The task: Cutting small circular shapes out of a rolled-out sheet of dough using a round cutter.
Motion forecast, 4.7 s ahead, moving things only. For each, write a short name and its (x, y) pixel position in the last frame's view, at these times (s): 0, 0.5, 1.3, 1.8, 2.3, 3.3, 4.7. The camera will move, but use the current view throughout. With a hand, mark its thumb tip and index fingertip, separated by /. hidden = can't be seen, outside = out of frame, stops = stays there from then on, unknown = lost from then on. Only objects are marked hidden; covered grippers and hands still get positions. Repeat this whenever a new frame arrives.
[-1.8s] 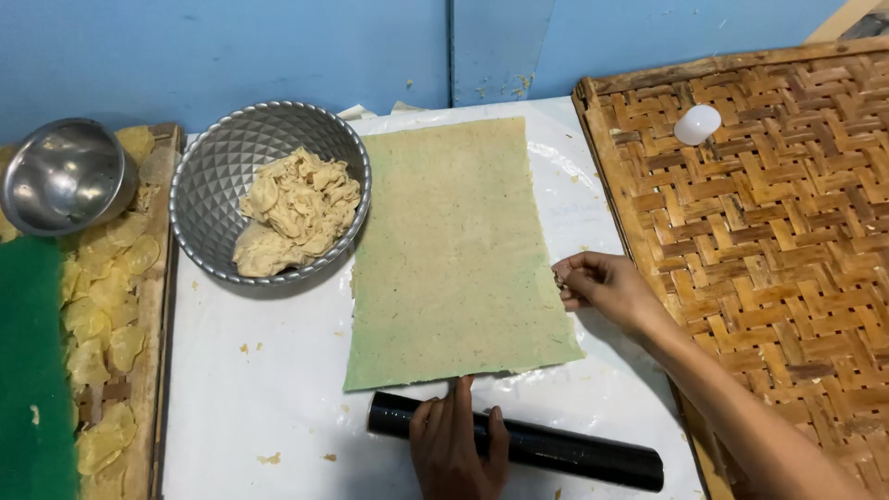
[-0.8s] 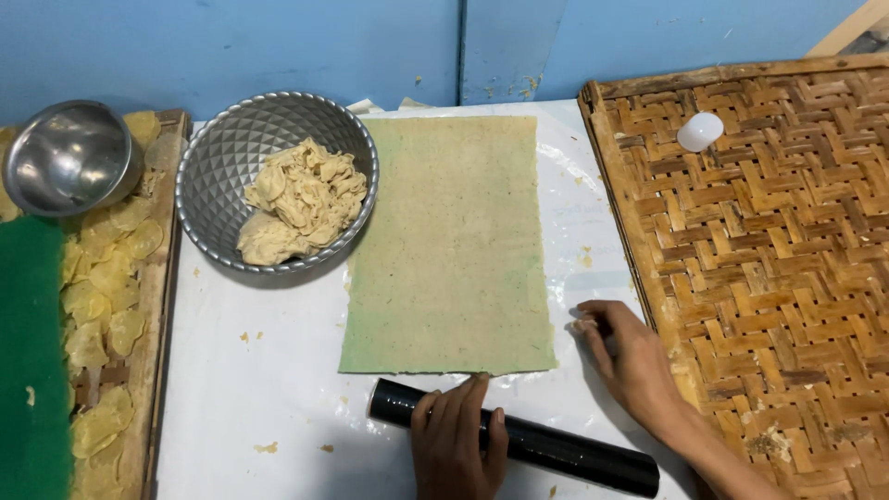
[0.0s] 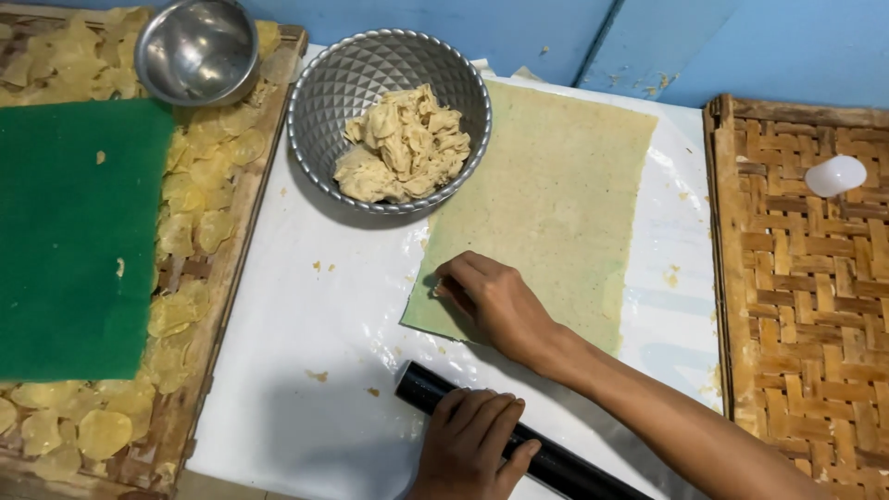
rolled dough sheet on green mat: (539, 215) (541, 218) (545, 232) (540, 226) stops
black rolling pin: (525, 450) (521, 449) (485, 484) (455, 339) (467, 292) (498, 324) (508, 275)
left hand: (537, 437)/(521, 407) (536, 442)/(523, 412) (479, 462)/(489, 461) (458, 356)/(440, 315) (470, 284)/(441, 228) (457, 351)/(436, 311) (464, 264)/(429, 223)
right hand: (438, 289)/(440, 282) (451, 299)/(429, 290) (428, 390)/(466, 378) (501, 344)/(496, 298) (498, 269)/(499, 223) (514, 323)/(516, 260) (506, 215)/(523, 174)

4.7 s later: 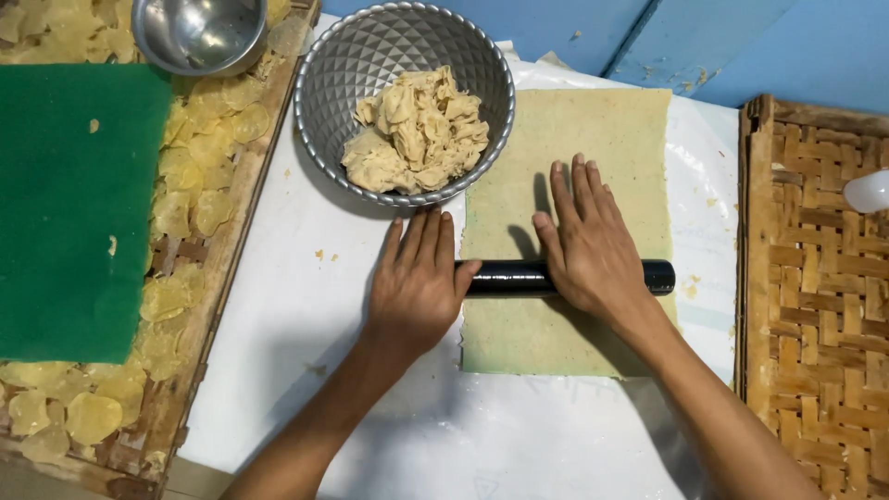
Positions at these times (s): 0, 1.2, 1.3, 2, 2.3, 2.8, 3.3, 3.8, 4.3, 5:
rolled dough sheet on green mat: (567, 226) (584, 257) (584, 262) (613, 302) (618, 309) (617, 308) (613, 299) (624, 306) (612, 294) (601, 352)
black rolling pin: (528, 278) (323, 319) (317, 314) (303, 331) stops
small white round cutter: (870, 192) (870, 192) (870, 192) (870, 192) (870, 192) (870, 192) (870, 192) (870, 192) (872, 177) (591, 202)
left hand: (484, 266)/(449, 218) (306, 406)/(253, 398) (293, 403)/(242, 392) (475, 313)/(482, 323) (501, 305)/(496, 304) (478, 306)/(487, 304) (451, 264)/(459, 260) (386, 145)/(392, 105) (505, 197)/(492, 145) (468, 240)/(497, 217)
right hand: (534, 215)/(554, 170) (713, 356)/(690, 332) (711, 373)/(684, 347) (750, 414)/(736, 387) (759, 425)/(741, 413) (753, 423)/(744, 403) (757, 420)/(735, 399) (848, 274)/(879, 245) (871, 177)/outside (583, 214)/(604, 179)

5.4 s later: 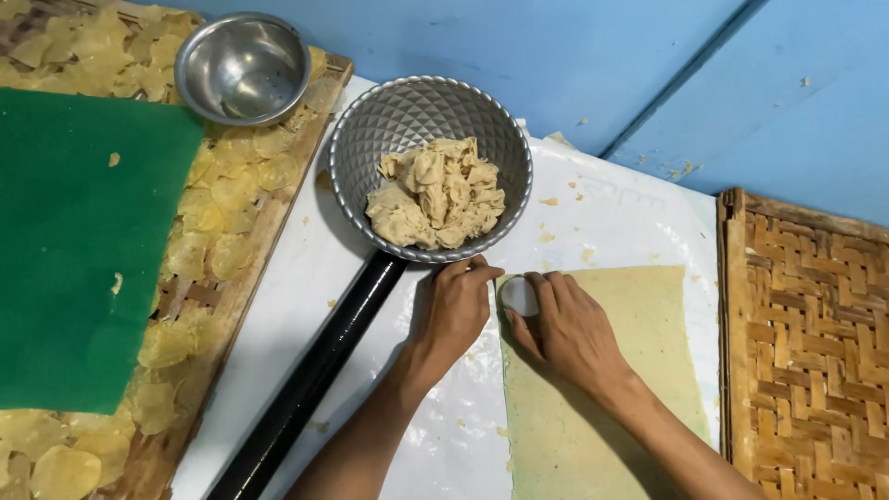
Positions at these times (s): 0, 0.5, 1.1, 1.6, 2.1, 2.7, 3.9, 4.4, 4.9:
small white round cutter: (521, 296) (507, 280) (509, 287) (558, 291) (538, 281) (538, 281) (569, 274) (569, 273) (572, 280)
left hand: (478, 280)/(502, 275) (477, 277)/(496, 271) (478, 278)/(497, 274) (476, 278)/(496, 277) (475, 274)/(496, 273) (475, 277)/(495, 274) (490, 271)/(486, 278) stops
right hand: (512, 315)/(528, 276) (494, 290)/(521, 271) (498, 298)/(518, 275) (549, 306)/(562, 272) (530, 293)/(550, 267) (531, 296)/(544, 269) (556, 286)/(576, 265) (561, 289)/(574, 267) (561, 293)/(574, 269)

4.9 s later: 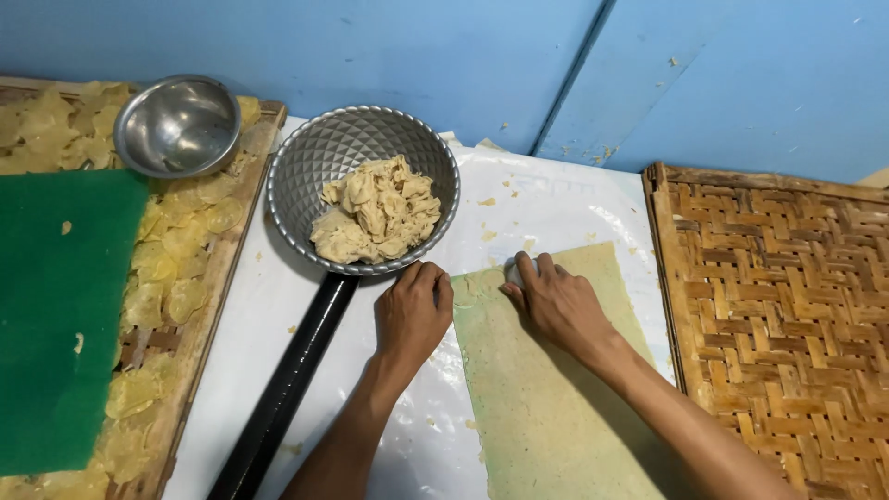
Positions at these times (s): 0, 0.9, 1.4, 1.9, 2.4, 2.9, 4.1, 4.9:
small white round cutter: (517, 272) (549, 274) (544, 265) (555, 270) (586, 265) (574, 262) (606, 258) (605, 257)
right hand: (510, 286)/(520, 263) (547, 284)/(551, 260) (542, 279)/(546, 260) (548, 280)/(550, 260) (582, 278)/(584, 250) (572, 271)/(576, 257) (599, 271)/(606, 247) (595, 269)/(607, 253)

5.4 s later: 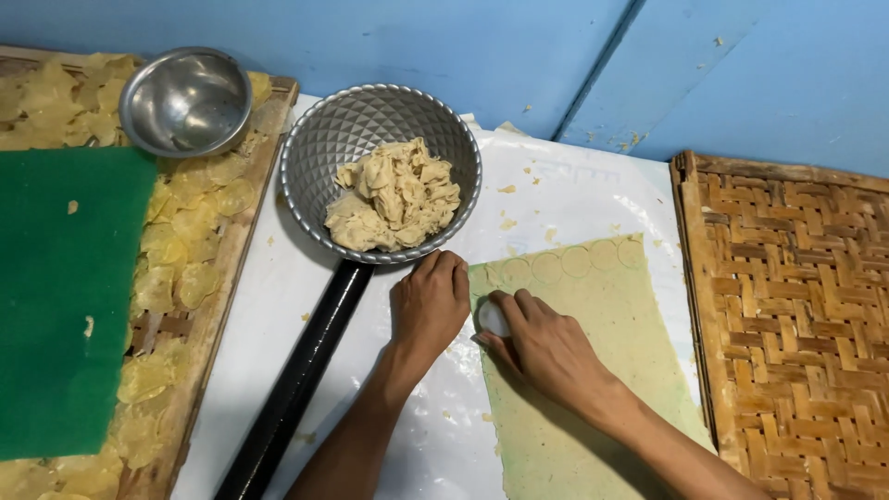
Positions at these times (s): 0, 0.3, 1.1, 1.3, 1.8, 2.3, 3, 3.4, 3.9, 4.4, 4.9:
small white round cutter: (495, 317) (484, 309) (504, 303) (527, 311) (515, 302) (511, 301) (572, 304) (553, 298) (545, 291) (561, 300) (584, 295)
right hand: (489, 338)/(493, 299) (479, 327)/(493, 296) (498, 321)/(507, 291) (522, 327)/(529, 294) (507, 318)/(522, 290) (508, 321)/(518, 295) (564, 317)/(575, 287) (545, 313)/(554, 286) (537, 308)/(549, 284) (554, 312)/(559, 289) (577, 307)/(583, 282)

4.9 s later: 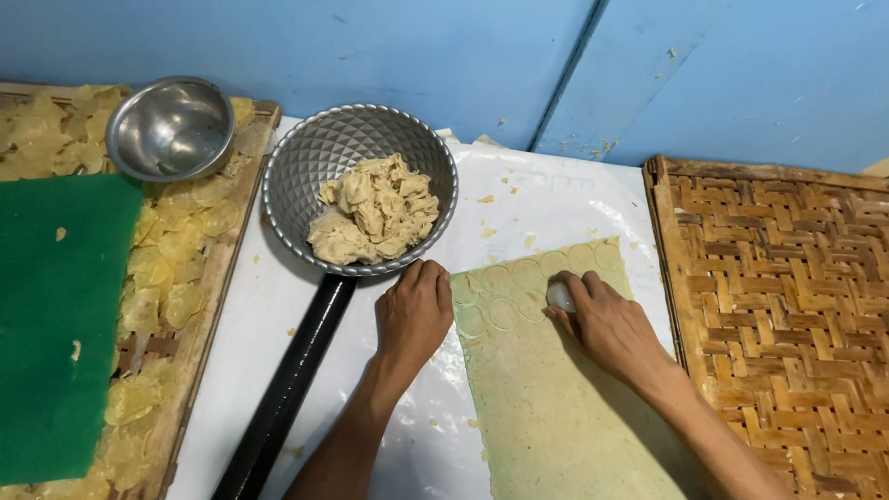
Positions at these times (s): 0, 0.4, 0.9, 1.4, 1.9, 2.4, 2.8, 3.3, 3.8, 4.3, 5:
small white round cutter: (560, 296) (555, 291) (559, 294) (590, 289) (584, 282) (605, 281) (622, 286) (614, 277) (612, 278) (492, 347) (469, 342)
right hand: (553, 308)/(559, 284) (551, 304)/(556, 287) (555, 305)/(556, 283) (582, 297)/(590, 276) (577, 294)/(584, 279) (601, 297)/(606, 276) (614, 305)/(628, 281) (604, 287)/(620, 277) (602, 292)/(620, 279) (480, 367)/(492, 330) (457, 357)/(481, 329)

